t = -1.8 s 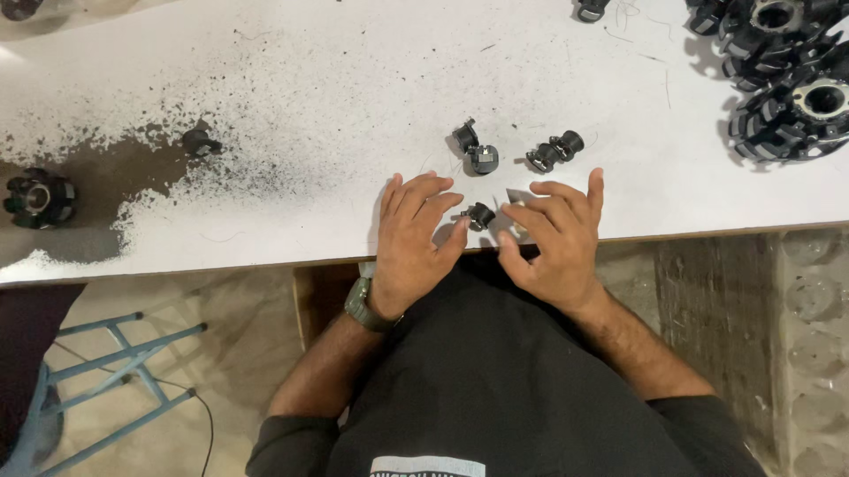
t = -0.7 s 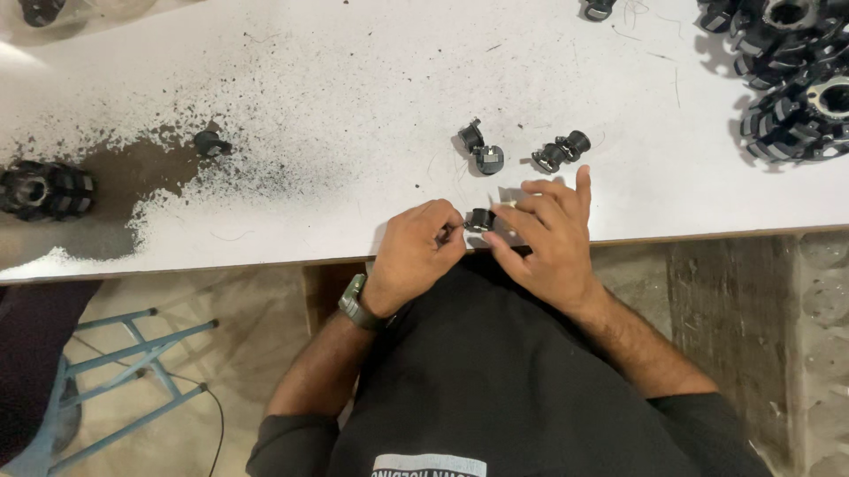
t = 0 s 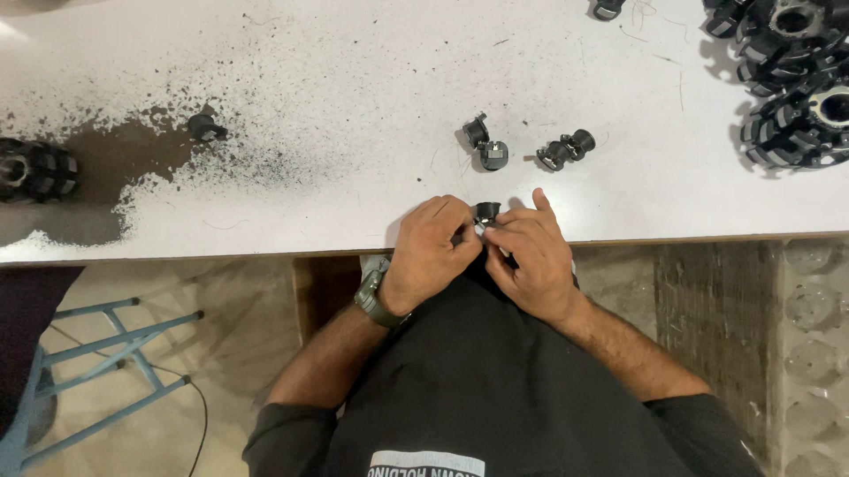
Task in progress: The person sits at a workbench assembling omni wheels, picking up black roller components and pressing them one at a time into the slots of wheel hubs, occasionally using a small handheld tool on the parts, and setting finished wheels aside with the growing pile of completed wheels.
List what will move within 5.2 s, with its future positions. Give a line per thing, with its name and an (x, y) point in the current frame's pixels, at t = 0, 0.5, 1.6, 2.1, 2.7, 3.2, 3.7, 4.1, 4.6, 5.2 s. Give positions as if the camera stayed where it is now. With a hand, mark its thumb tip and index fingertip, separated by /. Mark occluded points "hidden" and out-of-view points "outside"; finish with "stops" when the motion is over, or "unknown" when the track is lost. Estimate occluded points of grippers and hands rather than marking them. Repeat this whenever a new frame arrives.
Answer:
small black spool-shaped roller: (487, 213) (573, 161) stops
small black spool-shaped roller: (494, 155) (492, 154) (473, 218) (477, 219) (475, 217) (474, 219) (471, 215) stops
small blade with taped grip: (488, 236) (557, 183) (500, 199) (500, 198) (489, 242) (490, 248) (482, 243) (481, 238) stops
left hand: (468, 227)/(464, 226) (517, 163)/(474, 151) (487, 224)/(482, 204) (445, 253)/(447, 246) (461, 230)/(459, 220) stops
right hand: (492, 241)/(491, 234) (562, 200)/(557, 188) (483, 235)/(489, 211) (482, 237)/(490, 211) (489, 249)/(494, 236) (484, 246)/(484, 239) (483, 246)/(481, 234) (481, 242)/(482, 234) (481, 245)/(477, 240) (486, 240)/(479, 233)

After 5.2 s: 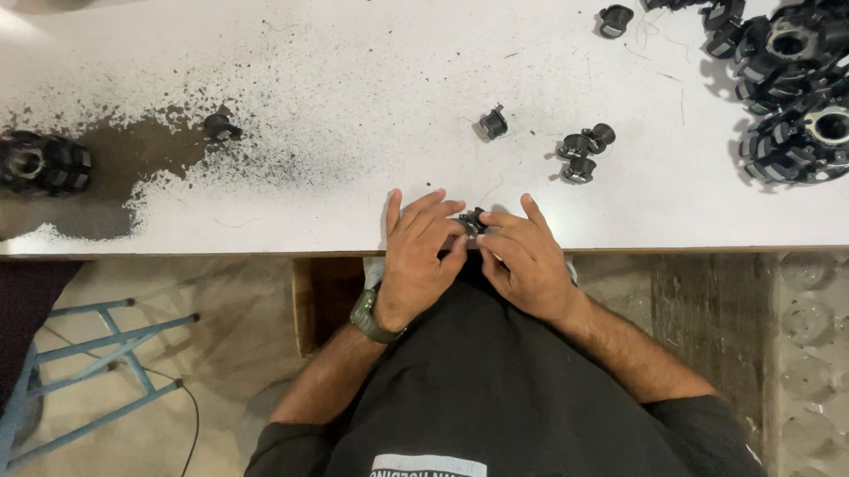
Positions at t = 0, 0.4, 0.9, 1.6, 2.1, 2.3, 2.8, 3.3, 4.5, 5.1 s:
small black spool-shaped roller: (472, 223) (474, 221) (472, 228) (472, 232) (477, 231) (479, 232) (599, 174) (620, 184) stops
small black spool-shaped roller: (494, 125) (494, 125) (494, 125) (494, 125) (494, 125) (494, 125) (487, 122) (467, 221) (474, 226) (477, 226)
small blade with taped grip: (480, 240) (498, 201) (488, 209) (490, 208) (488, 259) (490, 257) (561, 189) (504, 204) (489, 204) (491, 206)
left hand: (461, 238)/(461, 232) (453, 227)/(451, 218) (444, 242)/(444, 238) (445, 239)/(442, 236) (457, 242)/(452, 239) (458, 242)/(454, 239) (504, 137)/(458, 133) (451, 232)/(461, 203) (441, 267)/(437, 263) (462, 235)/(460, 226)
right hand: (490, 247)/(484, 239) (481, 238)/(486, 213) (477, 247)/(482, 222) (478, 251)/(482, 223) (481, 258)/(485, 246) (483, 255)/(483, 247) (562, 204)/(564, 197) (490, 246)/(496, 220) (472, 243)/(487, 219) (473, 243)/(490, 221)

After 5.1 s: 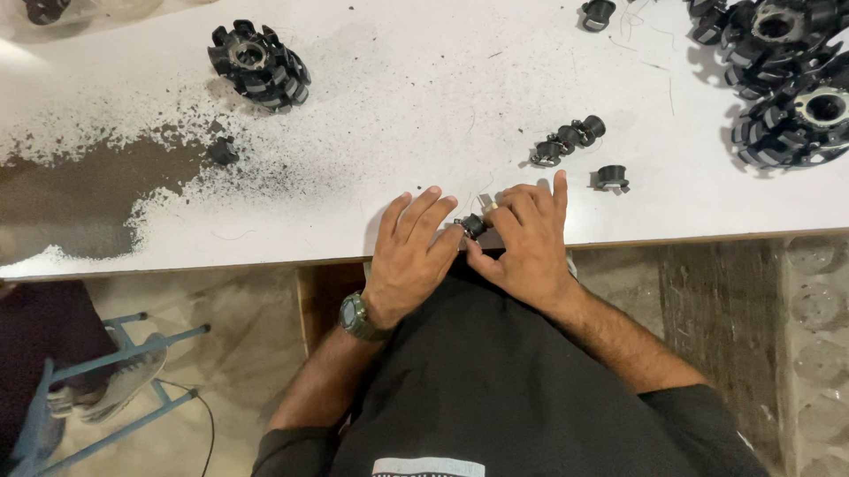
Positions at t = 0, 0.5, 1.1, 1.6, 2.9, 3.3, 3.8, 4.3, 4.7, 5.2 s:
small blade with taped grip: (487, 205) (486, 206) (487, 244) (484, 250) (481, 242) (478, 238) (507, 209) (489, 198) stops
left hand: (459, 235)/(456, 227) (450, 240)/(449, 232) (453, 241)/(451, 233) (450, 244)/(451, 239) (454, 238)/(454, 238) (456, 239)/(458, 235) (454, 238)/(442, 202) (445, 233)/(444, 223) (450, 239)/(450, 235) (442, 239)/(442, 234)
right hand: (471, 243)/(486, 220) (466, 243)/(483, 221) (486, 250)/(488, 234) (478, 251)/(479, 239) (483, 251)/(481, 248) (484, 244)/(478, 237) (517, 225)/(506, 216) (471, 236)/(476, 207) (468, 242)/(478, 216) (469, 244)/(478, 220)

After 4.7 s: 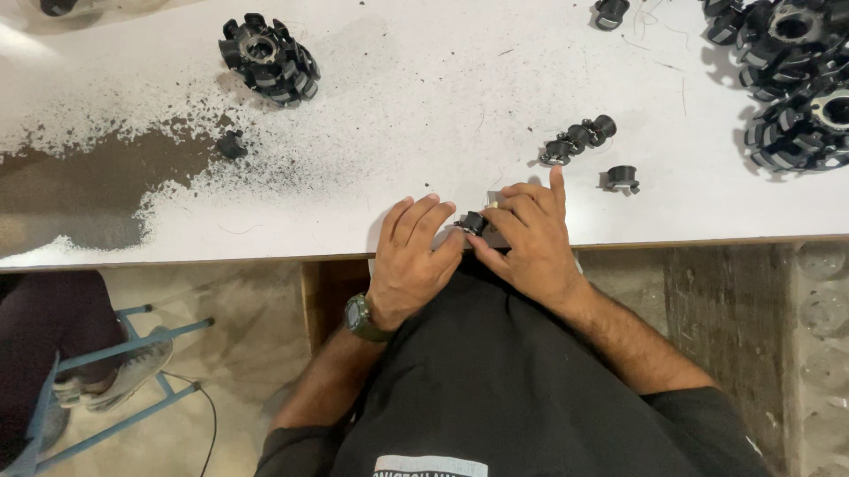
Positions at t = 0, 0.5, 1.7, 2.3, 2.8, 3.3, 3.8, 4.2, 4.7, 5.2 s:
small black spool-shaped roller: (472, 223) (473, 228) (549, 160) stops
small black spool-shaped roller: (231, 146) (231, 146) (231, 146) (463, 213) (471, 222) stops
small blade with taped grip: (492, 200) (494, 202) (574, 173) (487, 197) (487, 200) (508, 202) (499, 245) (497, 248) (488, 242) (484, 235)
left hand: (456, 237)/(456, 233) (448, 237)/(448, 232) (354, 159)/(326, 153) (460, 226)/(452, 211) (452, 232)/(447, 209) (460, 234)/(459, 228) (466, 236)/(465, 230) (471, 237)/(469, 235) (461, 232)/(461, 231) (462, 233)/(465, 228)
right hand: (474, 241)/(484, 215) (475, 243)/(485, 219) (578, 185)/(587, 173) (479, 253)/(482, 211) (473, 243)/(483, 216) (490, 233)/(497, 217) (492, 244)/(493, 236) (487, 246)/(491, 239) (489, 249)/(491, 246) (491, 238)/(487, 238)

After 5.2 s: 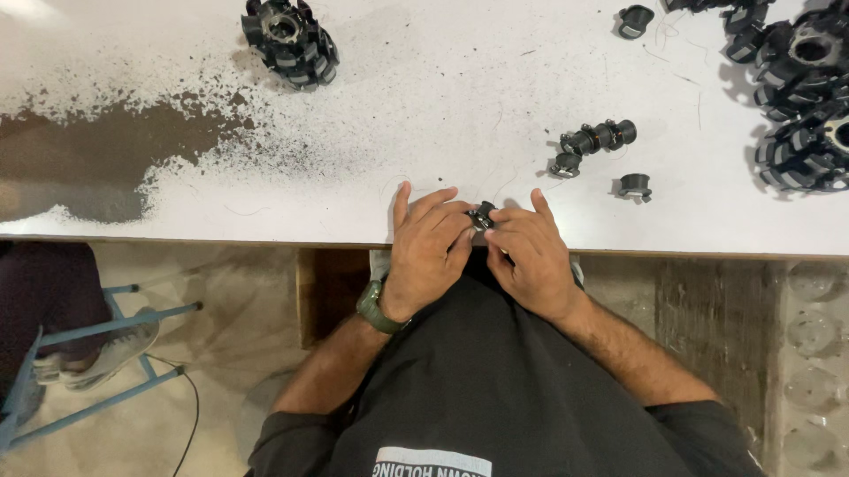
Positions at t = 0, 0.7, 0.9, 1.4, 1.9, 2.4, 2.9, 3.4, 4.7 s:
small black spool-shaped roller: (482, 216) (484, 219) (486, 219) (485, 225) (489, 220) (492, 219) (549, 217) hidden hidden
small blade with taped grip: (490, 235) (501, 193) (504, 198) (497, 201) (504, 229) (498, 240) (697, 196) (681, 183) (483, 218)
black spoked wheel hub with metal centre: (281, 28) (281, 28) (281, 28) (281, 28) (281, 28) (281, 28) (281, 28) (281, 28) (298, 47)
stack of black spoked wheel hubs: (300, 52) (300, 52) (300, 52) (300, 52) (300, 52) (300, 52) (300, 52) (300, 52) (310, 67)
left hand: (467, 231)/(471, 226) (469, 221)/(468, 215) (465, 225)/(464, 218) (466, 228)/(466, 218) (466, 228)/(462, 226) (470, 230)/(466, 226) (564, 242)/(576, 163) (720, 12)/outside outside
right hand: (496, 238)/(493, 237) (485, 236)/(490, 208) (486, 239)/(495, 213) (483, 244)/(490, 212) (502, 247)/(500, 237) (495, 244)/(497, 236) (686, 205)/(717, 196) (674, 190)/(709, 180) (488, 228)/(491, 224)

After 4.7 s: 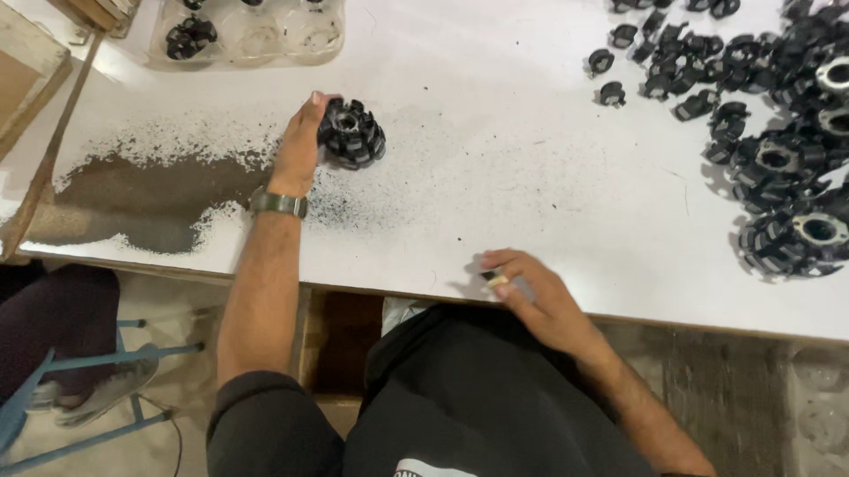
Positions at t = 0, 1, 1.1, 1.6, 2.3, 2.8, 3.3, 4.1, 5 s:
small blade with taped grip: (494, 278) (549, 259) (555, 257) (539, 275) (519, 295) (521, 289) (523, 292) (531, 286) (521, 293)
black spoked wheel hub with metal centre: (349, 123) (413, 237) (467, 264) (493, 271) (494, 279) (492, 278) (494, 279) stops
stack of black spoked wheel hubs: (356, 139) (373, 217) stops
left hand: (319, 74)/(349, 80) (432, 269)/(408, 174) (489, 296)/(470, 205) (497, 284)/(501, 265) (490, 280)/(491, 268) (498, 281)/(498, 272) (494, 278)/(489, 276) (487, 263)/(488, 252) (486, 276)/(484, 268)
right hand: (498, 288)/(501, 284) (550, 269)/(563, 257) (557, 267)/(568, 256) (538, 286)/(551, 274) (512, 296)/(517, 282) (514, 287)/(518, 276) (515, 291)/(520, 279) (524, 281)/(529, 274) (511, 294)/(515, 282)

